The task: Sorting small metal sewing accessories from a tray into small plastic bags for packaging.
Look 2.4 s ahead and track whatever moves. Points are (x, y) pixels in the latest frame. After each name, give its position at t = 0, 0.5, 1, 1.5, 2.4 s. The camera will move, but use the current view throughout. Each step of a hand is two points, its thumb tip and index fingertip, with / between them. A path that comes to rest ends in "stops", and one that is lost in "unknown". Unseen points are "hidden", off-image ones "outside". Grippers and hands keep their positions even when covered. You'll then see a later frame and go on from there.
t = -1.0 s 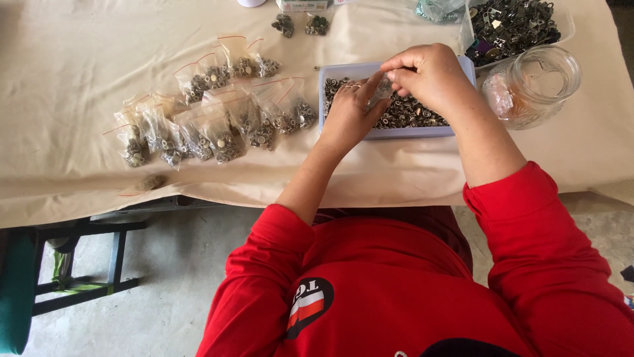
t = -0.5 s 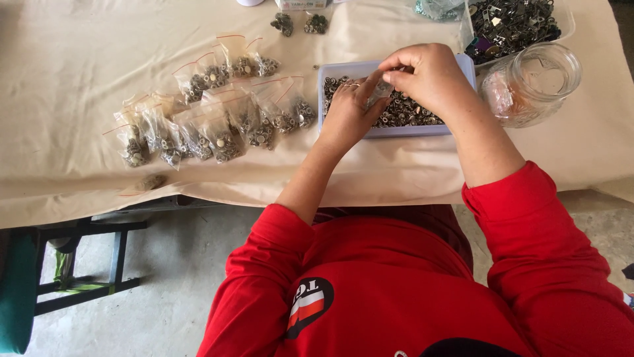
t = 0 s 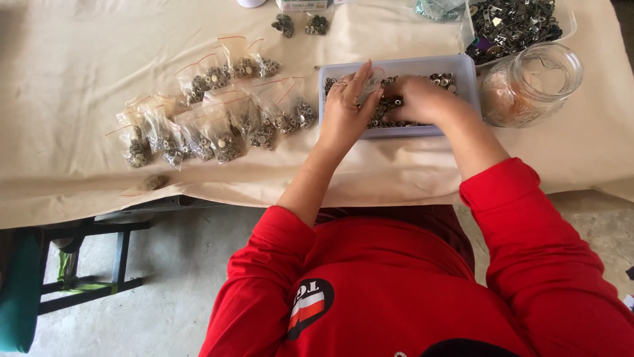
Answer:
handful of small metal snap fasteners: (395, 101) (411, 81) (396, 72) stops
left hand: (377, 93)/(369, 63) (386, 100)/(381, 70) stops
right hand: (387, 122)/(383, 108) (408, 87)/(406, 82) (395, 73)/(393, 71) (392, 74)/(389, 72) (390, 72)/(387, 72)

